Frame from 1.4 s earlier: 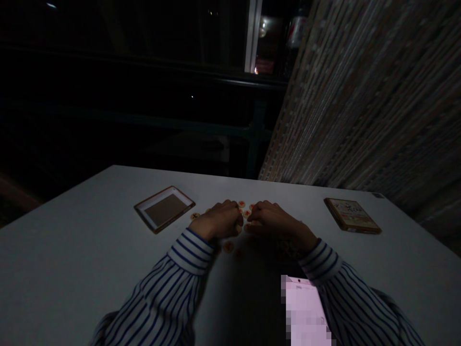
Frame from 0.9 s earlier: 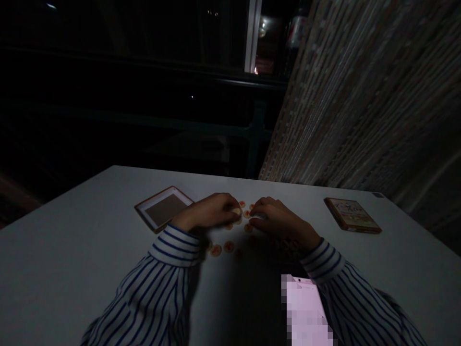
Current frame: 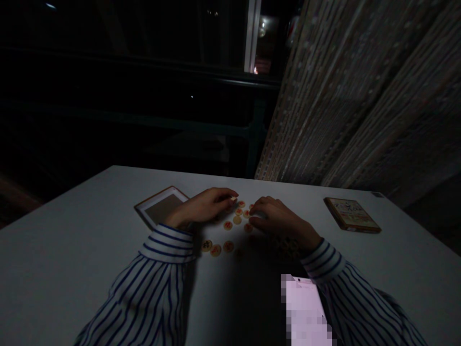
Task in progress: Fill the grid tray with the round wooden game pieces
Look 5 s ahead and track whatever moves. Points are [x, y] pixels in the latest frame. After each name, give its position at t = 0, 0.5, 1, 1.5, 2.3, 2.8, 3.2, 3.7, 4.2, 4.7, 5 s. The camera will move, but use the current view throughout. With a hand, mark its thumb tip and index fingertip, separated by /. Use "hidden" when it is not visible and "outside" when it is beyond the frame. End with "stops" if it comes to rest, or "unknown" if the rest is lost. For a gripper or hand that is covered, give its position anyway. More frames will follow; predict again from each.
round wooden piece with red character: [234, 199] [231, 200] [236, 206] [240, 212] [239, 234] stops
round wooden piece with black character: [237, 220] [237, 220] [237, 220] [237, 220] [237, 220] [237, 220] [237, 220] [237, 218] [238, 215] [244, 193] [247, 191]
left hand: [235, 201]/[240, 199] [234, 200]/[238, 200] [236, 202]/[239, 199] [241, 207]/[242, 206] [231, 218]/[232, 218] [237, 220]/[236, 220] [238, 220]/[237, 220] [236, 223]/[237, 221] [239, 219]/[239, 218] [245, 197]/[246, 191] [246, 194]/[247, 188]
right hand: [252, 220]/[249, 213] [251, 214]/[250, 212] [248, 213]/[244, 206] [242, 217]/[238, 208] [240, 239]/[239, 231] [240, 239]/[241, 231] [249, 228]/[248, 219] [252, 224]/[249, 213] [253, 221]/[250, 212] [261, 201]/[257, 196] [262, 199]/[257, 196]

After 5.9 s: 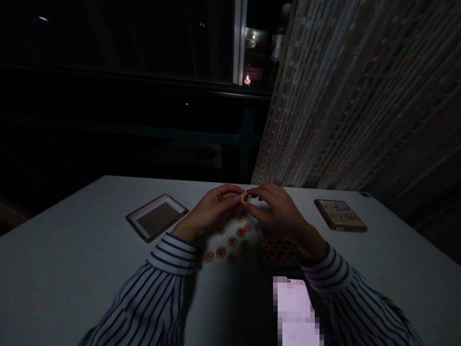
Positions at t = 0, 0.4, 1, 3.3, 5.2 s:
round wooden piece with black character: [245, 198] [251, 200] [257, 204] [265, 226] [265, 228]
left hand: [242, 198]/[244, 193] [249, 199]/[249, 195] [261, 207]/[255, 202] unknown
right hand: [247, 206]/[246, 196] [253, 207]/[248, 195] [259, 213]/[253, 203] [267, 225]/[269, 227] [275, 220]/[272, 222]

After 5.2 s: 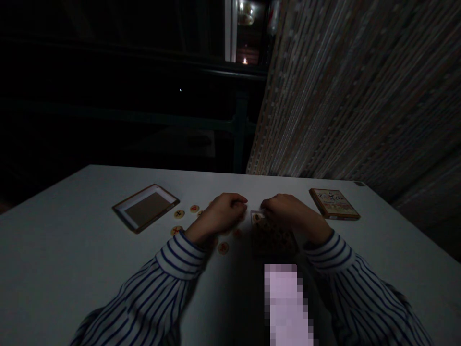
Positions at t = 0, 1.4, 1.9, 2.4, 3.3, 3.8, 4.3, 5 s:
left hand: [247, 206]/[249, 203] [226, 183]/[227, 183] [217, 177]/[218, 176] [201, 181]/[200, 182] [183, 213]/[189, 204] [189, 225]/[194, 209] [184, 222]/[194, 210] [184, 213]/[189, 203]
right hand: [268, 210]/[265, 211] [268, 193]/[266, 192] [267, 192]/[265, 190] [258, 200]/[256, 198] [220, 217]/[222, 215] [200, 220]/[205, 215] [200, 222]/[202, 215] [197, 217]/[199, 212]

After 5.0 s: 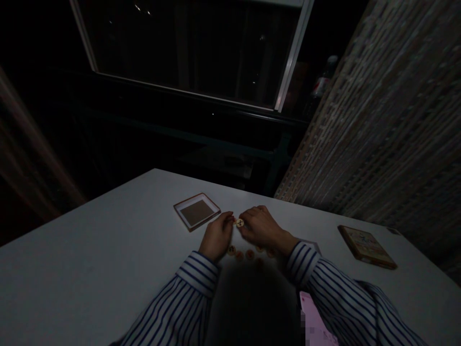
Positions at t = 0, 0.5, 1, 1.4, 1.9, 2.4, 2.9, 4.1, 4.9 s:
round wooden piece with black character: [240, 223] [246, 225] [255, 230] [273, 234] [297, 240] [303, 246] [302, 247] [302, 231] [299, 239]
left hand: [232, 221]/[235, 213] [245, 223]/[249, 221] [255, 229]/[258, 227] [277, 234]/[278, 231] [304, 241]/[302, 239] [309, 246]/[302, 244] [305, 245]/[303, 244] [290, 242]/[291, 241] [289, 248]/[291, 246]
right hand: [241, 227]/[241, 223] [248, 232]/[246, 224] [258, 239]/[253, 227] [278, 242]/[273, 232] [302, 247]/[297, 236] [309, 254]/[302, 244] [308, 256]/[302, 244] [308, 237]/[302, 228] [304, 244]/[302, 240]

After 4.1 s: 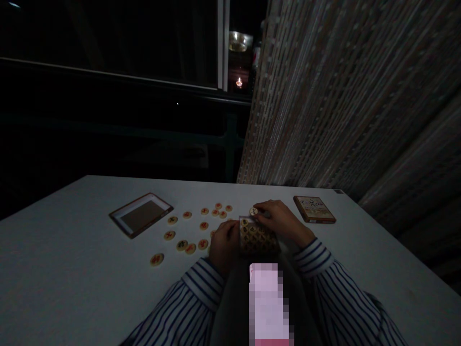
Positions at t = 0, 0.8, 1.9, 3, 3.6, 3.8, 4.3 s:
round wooden piece with black character: [254, 211] [254, 219] [254, 221] stops
left hand: [239, 225]/[243, 223] [240, 231]/[245, 228] [240, 231]/[244, 231] stops
right hand: [256, 216]/[253, 209] [257, 223]/[257, 220] [256, 223]/[259, 221] [255, 222]/[260, 222] [257, 222]/[257, 221] [256, 222]/[257, 224] [254, 223]/[257, 226]

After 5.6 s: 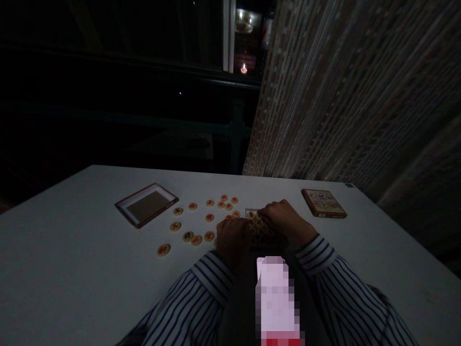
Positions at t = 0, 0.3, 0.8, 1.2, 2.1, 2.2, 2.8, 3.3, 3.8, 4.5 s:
right hand: [262, 216]/[261, 217] [267, 213]/[266, 214] [276, 211]/[276, 214] [276, 212]/[274, 214] [274, 208]/[274, 210] [272, 206]/[272, 208] [269, 203]/[268, 204] [264, 205]/[264, 207] [228, 208]/[233, 212] [180, 216]/[183, 212]

